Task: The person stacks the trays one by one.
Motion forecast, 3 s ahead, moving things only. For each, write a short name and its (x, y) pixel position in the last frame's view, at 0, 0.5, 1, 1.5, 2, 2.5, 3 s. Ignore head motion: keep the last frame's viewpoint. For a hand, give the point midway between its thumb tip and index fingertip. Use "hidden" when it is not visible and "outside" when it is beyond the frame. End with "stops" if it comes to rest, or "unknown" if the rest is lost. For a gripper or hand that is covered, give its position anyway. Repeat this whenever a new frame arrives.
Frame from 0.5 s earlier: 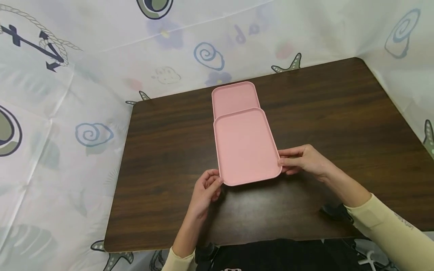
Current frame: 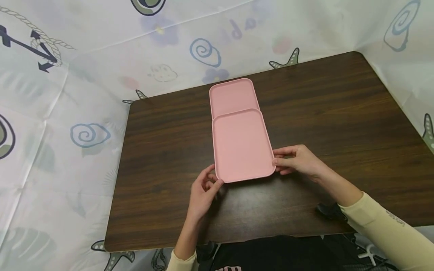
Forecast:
pink rectangular tray: (243, 145) (241, 142) (240, 134) (238, 126) (237, 117) (236, 111) (235, 106)
left hand: (213, 173) (213, 169) (214, 161) (212, 152) (212, 141) (211, 133) (212, 130)
right hand: (266, 157) (264, 157) (261, 150) (258, 141) (257, 131) (254, 124) (254, 122)

